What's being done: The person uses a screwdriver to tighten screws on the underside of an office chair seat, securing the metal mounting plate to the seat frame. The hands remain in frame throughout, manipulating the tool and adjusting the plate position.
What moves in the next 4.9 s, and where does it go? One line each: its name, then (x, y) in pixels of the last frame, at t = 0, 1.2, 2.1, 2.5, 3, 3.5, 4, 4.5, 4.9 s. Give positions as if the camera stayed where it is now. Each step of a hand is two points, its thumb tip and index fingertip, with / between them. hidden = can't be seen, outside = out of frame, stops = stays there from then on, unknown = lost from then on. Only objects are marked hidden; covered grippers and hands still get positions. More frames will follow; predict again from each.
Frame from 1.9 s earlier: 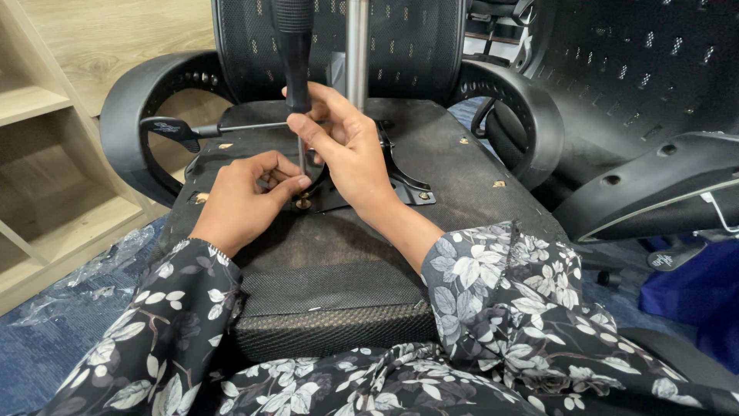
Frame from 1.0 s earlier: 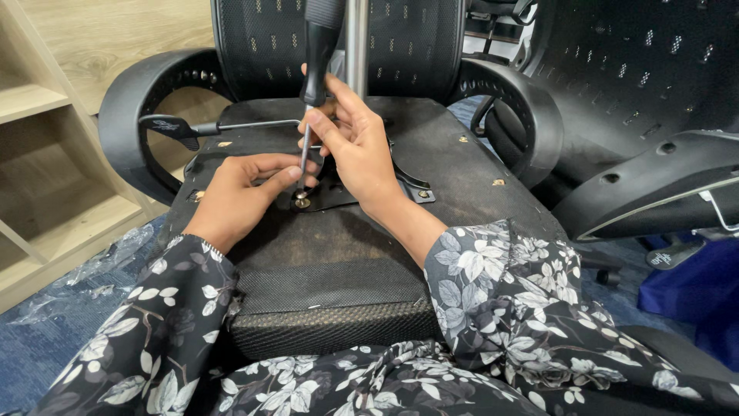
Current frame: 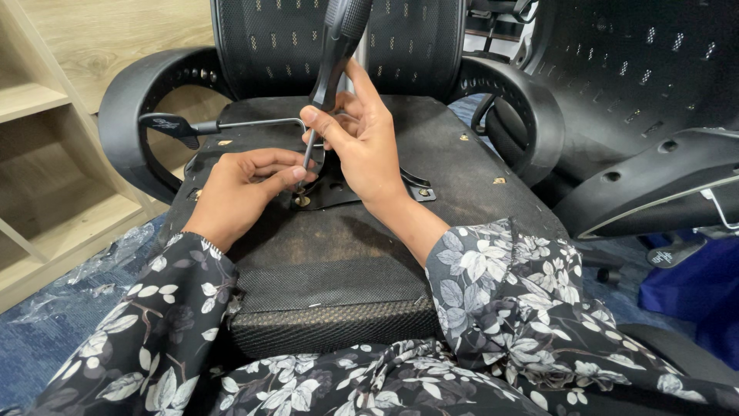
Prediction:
black-handled screwdriver: (328, 79) (308, 74) (289, 70) (295, 71) (301, 73) (307, 72) (314, 73) (289, 77) (286, 82)
left hand: (300, 171)/(307, 166) (299, 169)/(309, 159) (296, 171)/(305, 162) (288, 169)/(297, 160) (297, 172)/(300, 161) (295, 169)/(301, 162) (297, 171)/(306, 162) (287, 130)/(293, 131) (292, 133)/(299, 129)
right hand: (306, 113)/(335, 47) (308, 111)/(306, 73) (299, 129)/(287, 116) (297, 131)/(295, 130) (293, 133)/(290, 129) (310, 111)/(289, 98) (327, 90)/(289, 79) (296, 102)/(297, 100) (311, 89)/(273, 82)

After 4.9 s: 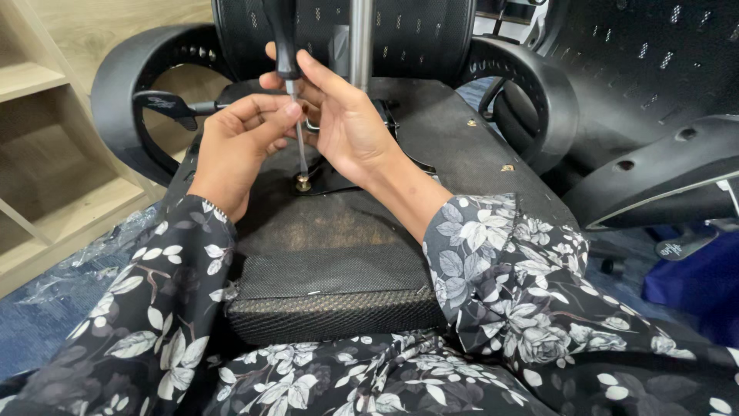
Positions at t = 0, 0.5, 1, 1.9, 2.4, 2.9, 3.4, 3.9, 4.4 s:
black-handled screwdriver: (285, 53) (289, 49) (290, 45) (284, 41) (292, 45) (282, 46) (273, 46) (285, 46) (313, 42)
left hand: (292, 110)/(299, 106) (304, 130)/(308, 123) (297, 122)/(307, 121) (299, 128)/(309, 119) (301, 129)/(303, 126) (293, 121)/(307, 122) (288, 119)/(309, 117) (302, 131)/(304, 126) (293, 122)/(307, 118)
right hand: (311, 60)/(272, 54) (310, 73)/(287, 57) (322, 61)/(280, 55) (313, 72)/(283, 61) (314, 70)/(283, 60) (315, 74)/(286, 55) (309, 80)/(280, 67) (309, 79)/(288, 73) (325, 63)/(285, 53)

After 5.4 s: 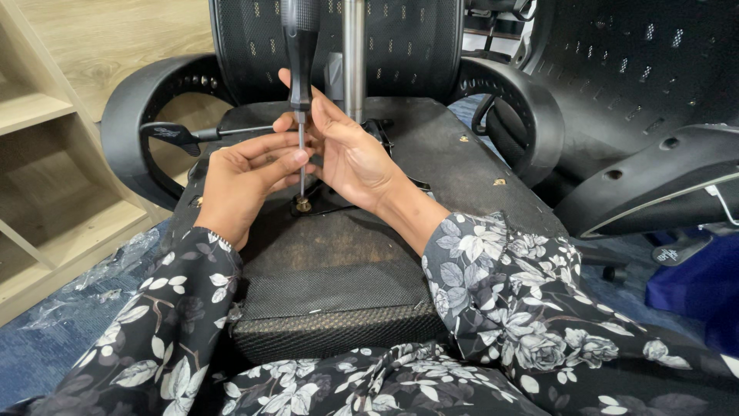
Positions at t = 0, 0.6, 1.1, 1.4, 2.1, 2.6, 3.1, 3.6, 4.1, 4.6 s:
black-handled screwdriver: (300, 83) (299, 84) (295, 86) (289, 87) (296, 83) (285, 83) (289, 82) (287, 85) (286, 85) (301, 87)
right hand: (317, 99)/(283, 76) (316, 101)/(284, 75) (316, 102)/(283, 80) (312, 106)/(277, 92) (314, 110)/(293, 89) (311, 110)/(288, 88) (314, 105)/(284, 91) (314, 109)/(283, 93) (309, 118)/(294, 93) (309, 122)/(299, 96)

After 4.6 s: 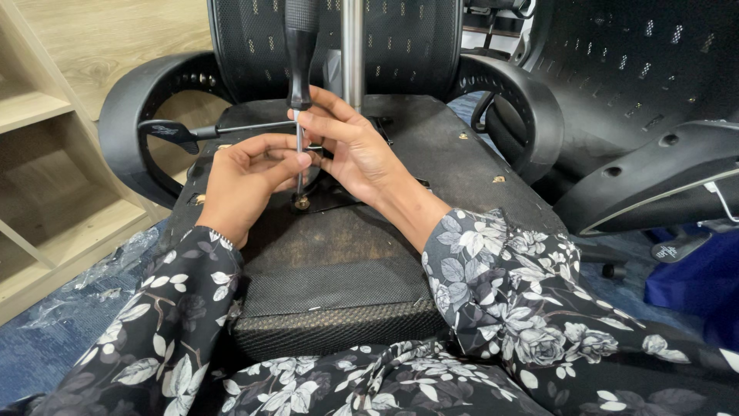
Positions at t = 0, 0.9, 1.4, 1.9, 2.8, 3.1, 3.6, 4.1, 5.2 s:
black-handled screwdriver: (300, 82) (292, 77) (287, 80) (323, 82) (294, 81) (293, 82) (283, 82) (317, 82) (287, 84)
right hand: (309, 118)/(299, 91) (309, 109)/(284, 82) (316, 104)/(291, 87) (304, 112)/(285, 94) (308, 108)/(298, 95) (313, 104)/(279, 101) (304, 113)/(289, 98) (323, 93)/(286, 82) (310, 101)/(274, 80)

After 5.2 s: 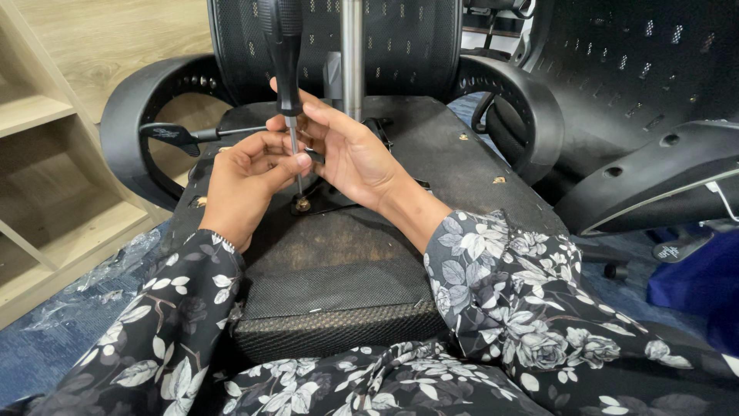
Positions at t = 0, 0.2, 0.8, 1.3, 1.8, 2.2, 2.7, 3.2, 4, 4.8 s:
black-handled screwdriver: (288, 88) (284, 88) (286, 88) (289, 87) (300, 86) (304, 87) (302, 89) (328, 88) (296, 86) (298, 87)
left hand: (304, 159)/(303, 150) (302, 158)/(300, 151) (300, 158)/(307, 154) (311, 165)/(312, 151) (305, 162)/(315, 155) (305, 164)/(304, 158) (310, 165)/(300, 153) (300, 163)/(310, 158) stops
right hand: (311, 105)/(275, 84) (309, 108)/(279, 88) (318, 103)/(283, 105) (303, 119)/(300, 111) (314, 101)/(283, 96) (307, 107)/(287, 101) (310, 110)/(302, 98) (331, 92)/(282, 88) (314, 105)/(292, 82) (325, 96)/(286, 94)

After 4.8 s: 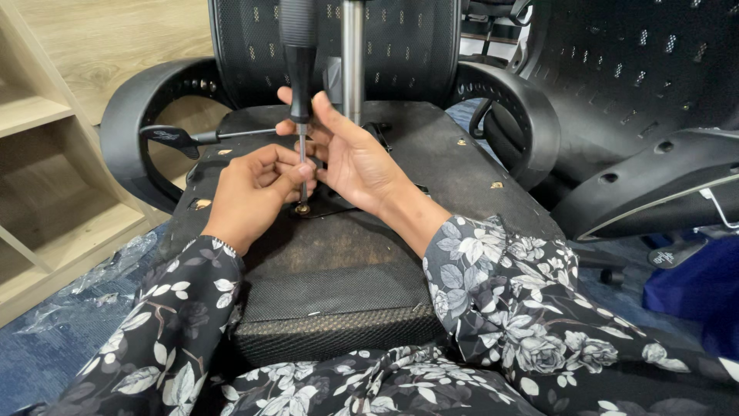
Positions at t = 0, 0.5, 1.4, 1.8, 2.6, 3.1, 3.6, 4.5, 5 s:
left hand: (306, 168)/(309, 166) (300, 164)/(310, 153) (302, 164)/(308, 155) (306, 172)/(309, 161) (307, 173)/(308, 170) (310, 178)/(301, 173) (304, 172)/(307, 171) (309, 172)/(291, 168) (303, 167)/(296, 167)
right hand: (326, 103)/(288, 100) (315, 119)/(298, 98) (319, 112)/(291, 92) (311, 118)/(288, 101) (316, 114)/(289, 111) (308, 128)/(301, 115) (320, 116)/(299, 105) (317, 112)/(289, 114) (315, 113)/(284, 102)

